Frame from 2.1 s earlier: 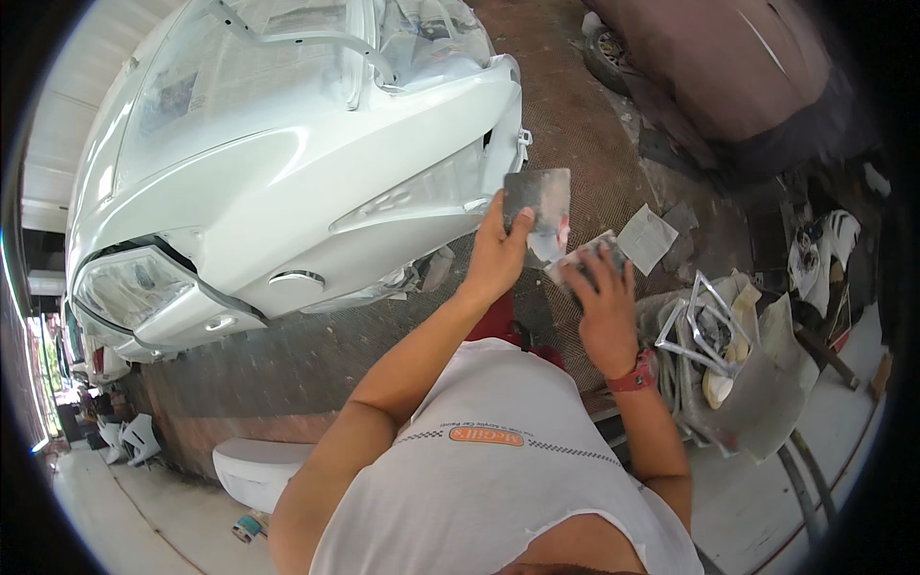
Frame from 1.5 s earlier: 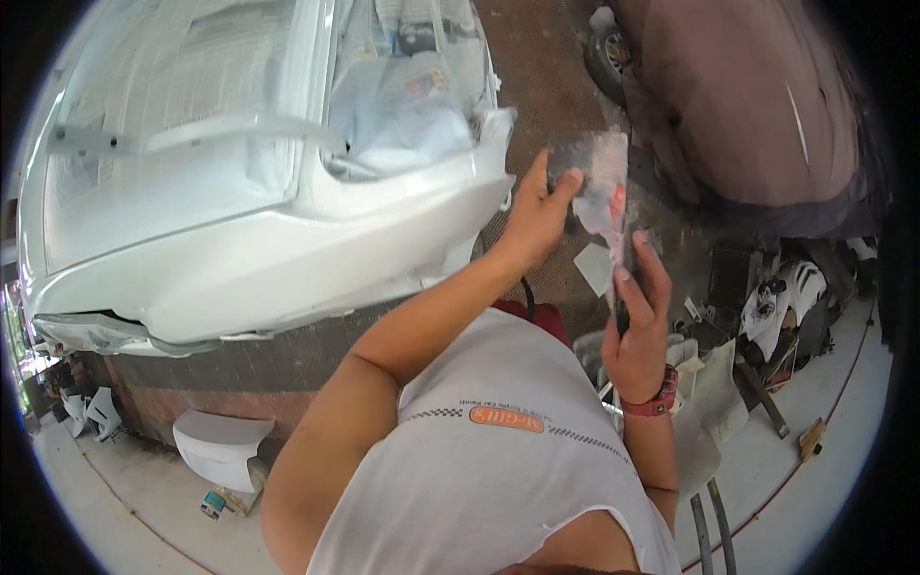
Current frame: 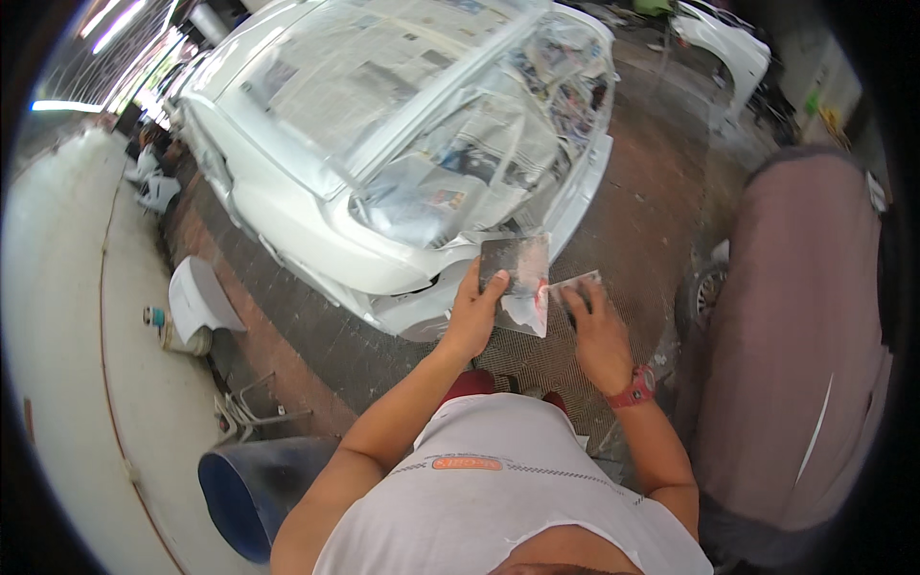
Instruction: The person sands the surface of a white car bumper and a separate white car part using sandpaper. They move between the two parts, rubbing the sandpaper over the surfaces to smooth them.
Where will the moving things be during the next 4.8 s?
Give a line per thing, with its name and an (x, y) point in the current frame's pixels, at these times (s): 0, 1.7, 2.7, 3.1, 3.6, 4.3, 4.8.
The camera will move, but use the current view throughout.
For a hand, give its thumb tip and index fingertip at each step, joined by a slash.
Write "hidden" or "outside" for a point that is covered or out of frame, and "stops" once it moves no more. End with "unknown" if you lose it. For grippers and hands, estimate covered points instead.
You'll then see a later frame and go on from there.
metal putty spreader with blob of pink filler: (516, 279) (531, 280) (524, 294) (463, 274) (402, 279) (284, 333) (254, 349)
metal putty spreader with pink-smeared edge: (578, 299) (593, 270) (585, 286) (508, 335) (468, 298) (316, 299) (258, 364)
left hand: (502, 270)/(499, 251) (505, 267)/(491, 244) (499, 281)/(484, 261) (447, 275)/(446, 257) (381, 278)/(386, 259) (268, 333)/(281, 316) (245, 355)/(251, 346)
right hand: (579, 326)/(560, 291) (579, 307)/(556, 273) (574, 325)/(542, 297) (528, 341)/(494, 321) (466, 310)/(465, 273) (323, 314)/(311, 294) (276, 367)/(251, 367)

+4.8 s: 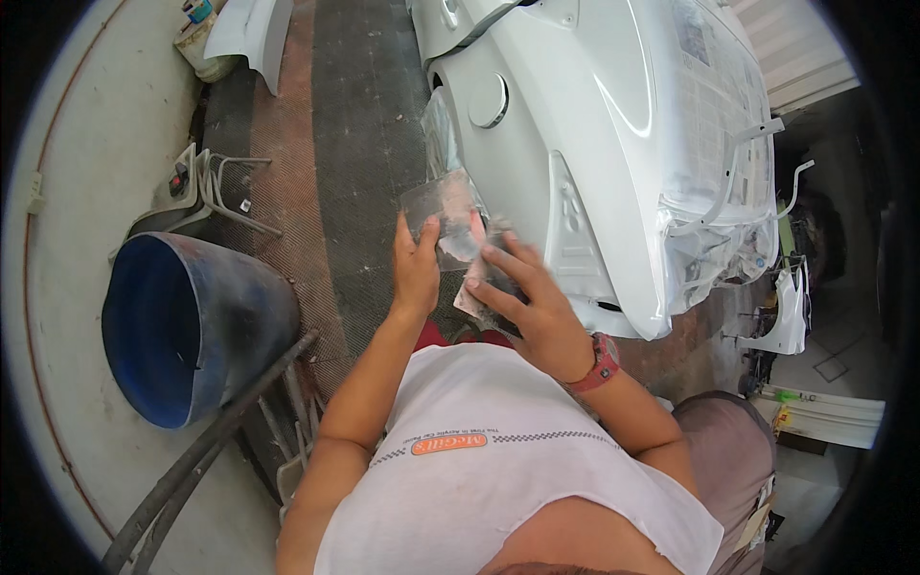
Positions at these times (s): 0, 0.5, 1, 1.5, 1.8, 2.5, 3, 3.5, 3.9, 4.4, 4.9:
metal putty spreader with blob of pink filler: (444, 218) (446, 222) (430, 223) (432, 235) (424, 221) (439, 244) (444, 230) (456, 236) (439, 217) (460, 244) (445, 222)
metal putty spreader with pink-smeared edge: (489, 276) (525, 246) (474, 279) (495, 260) (512, 260) (508, 252) (505, 256) (515, 243) (506, 267) (526, 291) (512, 260)
left hand: (433, 218)/(429, 201) (434, 221)/(432, 205) (416, 223)/(413, 208) (419, 235)/(415, 219) (417, 226)/(407, 208) (418, 235)/(416, 217) (426, 237)/(418, 216) (437, 229)/(436, 208) (419, 213)/(408, 194) (446, 236)/(459, 215) (426, 221)/(414, 202)
right hand: (516, 305)/(484, 277) (535, 266)/(508, 237) (500, 302)/(468, 281) (505, 276)/(498, 238) (520, 275)/(506, 237) (503, 279)/(483, 247) (492, 292)/(476, 267) (515, 275)/(505, 237) (508, 277)/(505, 237) (540, 278)/(538, 246) (516, 293)/(483, 268)

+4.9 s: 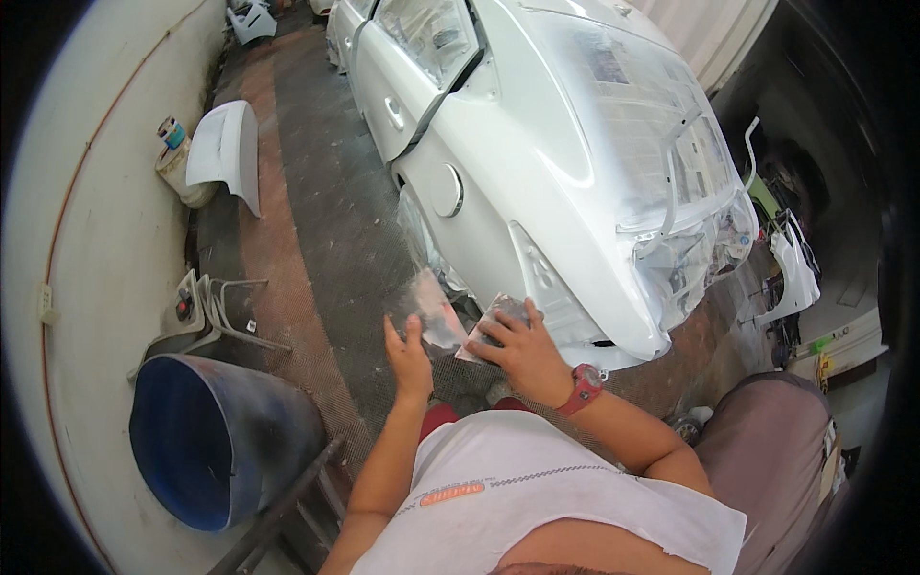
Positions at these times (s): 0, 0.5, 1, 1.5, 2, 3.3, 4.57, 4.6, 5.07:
metal putty spreader with blob of pink filler: (428, 312) (436, 318) (422, 314) (445, 325) (409, 305) (337, 233) (316, 159) (315, 154) (312, 133)
metal putty spreader with pink-smeared edge: (492, 331) (497, 322) (489, 332) (493, 338) (485, 364) (388, 210) (310, 167) (308, 164) (330, 157)
left hand: (411, 315)/(398, 301) (421, 317)/(414, 301) (404, 317)/(393, 303) (428, 319)/(428, 301) (392, 310)/(387, 294) (324, 227)/(319, 225) (306, 145)/(317, 149) (305, 142)/(316, 146) (304, 121)/(316, 126)
right hand: (503, 358)/(468, 344) (511, 332)/(480, 310) (509, 358)/(471, 347) (502, 335)/(478, 299) (486, 354)/(480, 326) (387, 240)/(367, 214) (321, 169)/(328, 142) (317, 167)/(325, 140) (333, 145)/(353, 146)

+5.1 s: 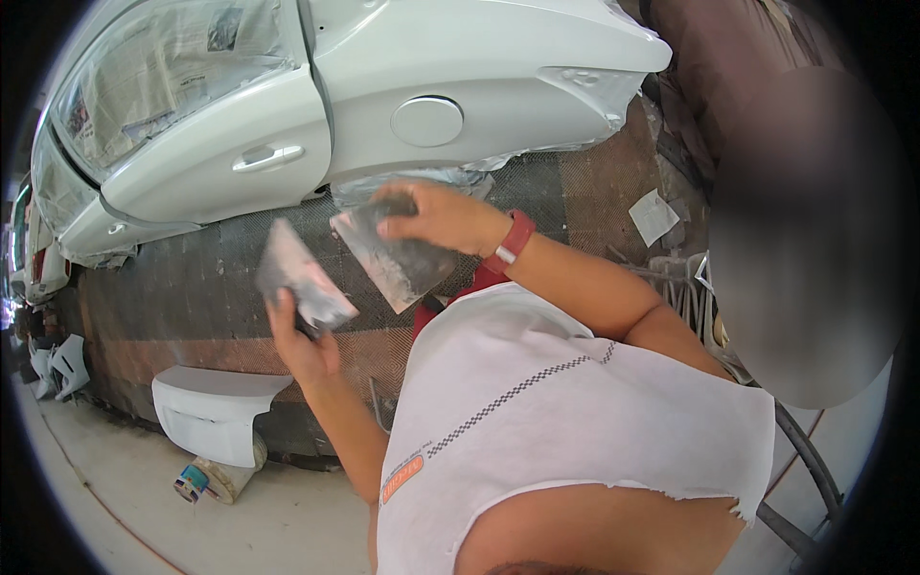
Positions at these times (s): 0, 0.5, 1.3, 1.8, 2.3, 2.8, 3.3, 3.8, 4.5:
metal putty spreader with blob of pink filler: (302, 280) (408, 234) (430, 191) (490, 178) (594, 86) (684, 117) (719, 84) (701, 38) outside
metal putty spreader with pink-smeared edge: (392, 250) (453, 160) (523, 182) (559, 131) (667, 133) (708, 157) (732, 116) (719, 47) outside
left hand: (285, 292)/(281, 274) (385, 230)/(365, 224) (433, 202)/(408, 191) (485, 159)/(440, 159) (599, 87)/(577, 76) (681, 102)/(673, 102) (716, 70)/(705, 75) (702, 27)/(686, 25) outside
right hand: (384, 240)/(371, 211) (470, 184)/(460, 162) (536, 221)/(524, 195) (564, 168)/(546, 154) (671, 169)/(677, 144) (712, 167)/(713, 156) (738, 116)/(737, 116) (721, 42)/(715, 40) outside

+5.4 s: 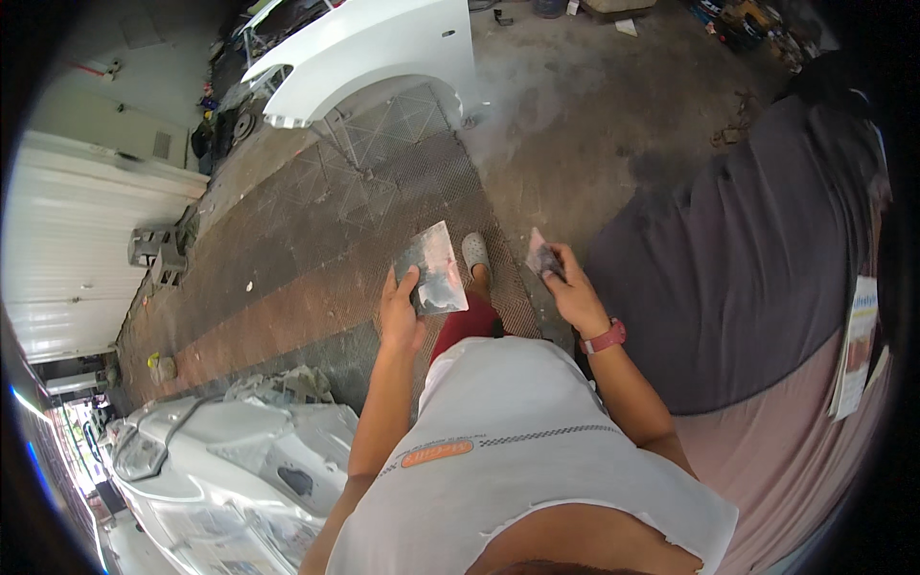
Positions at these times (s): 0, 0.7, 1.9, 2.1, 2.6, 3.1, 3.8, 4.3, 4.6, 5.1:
metal putty spreader with blob of pink filler: (431, 270) (505, 70) outside outside outside outside outside outside outside outside
metal putty spreader with pink-smeared edge: (542, 254) (624, 133) outside outside outside outside outside outside outside outside
left hand: (412, 266)/(410, 252) (497, 54)/(495, 62) outside outside outside outside outside outside outside outside
right hand: (546, 271)/(546, 247) (635, 125)/(639, 125) outside outside outside outside outside outside outside outside

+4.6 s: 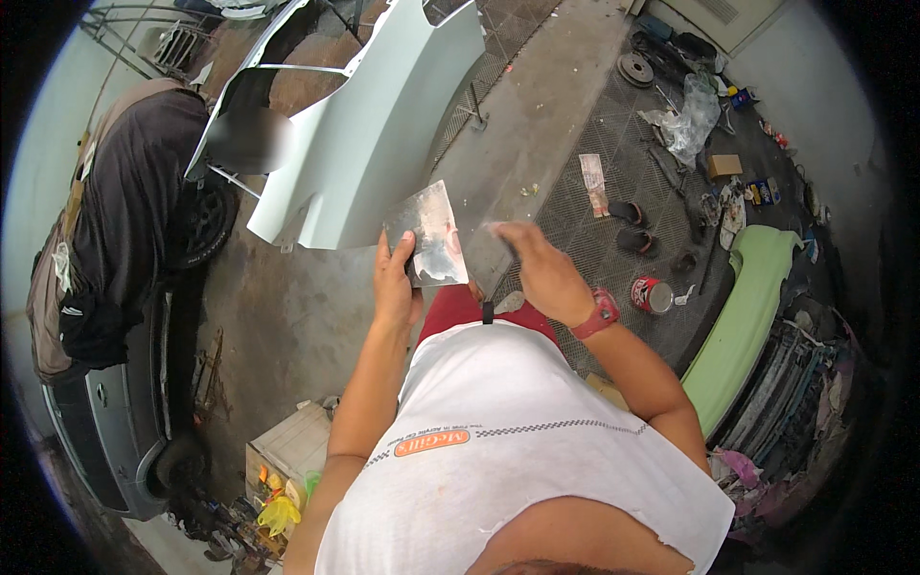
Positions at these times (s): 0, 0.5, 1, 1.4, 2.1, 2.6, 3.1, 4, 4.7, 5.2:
metal putty spreader with blob of pink filler: (427, 237) (358, 157) (326, 134) (323, 110) (250, 186) (266, 175) stops
metal putty spreader with pink-smeared edge: (503, 241) (473, 162) (390, 123) (407, 54) (423, 37) (448, 18) (422, 36) (407, 44) stops
left hand: (409, 233)/(405, 215) (338, 156)/(336, 145) (307, 143)/(300, 140) (301, 110)/(299, 116) (240, 193)/(246, 190) (254, 182)/(259, 176) stops
right hand: (519, 261)/(506, 228) (470, 184)/(467, 149) (383, 171)/(363, 153) (399, 92)/(376, 76) (435, 12)/(407, 32) (461, 2)/(439, 10) (421, 63)/(400, 52) (409, 74)/(386, 64) (409, 72)/(387, 62) (415, 70)/(394, 62)

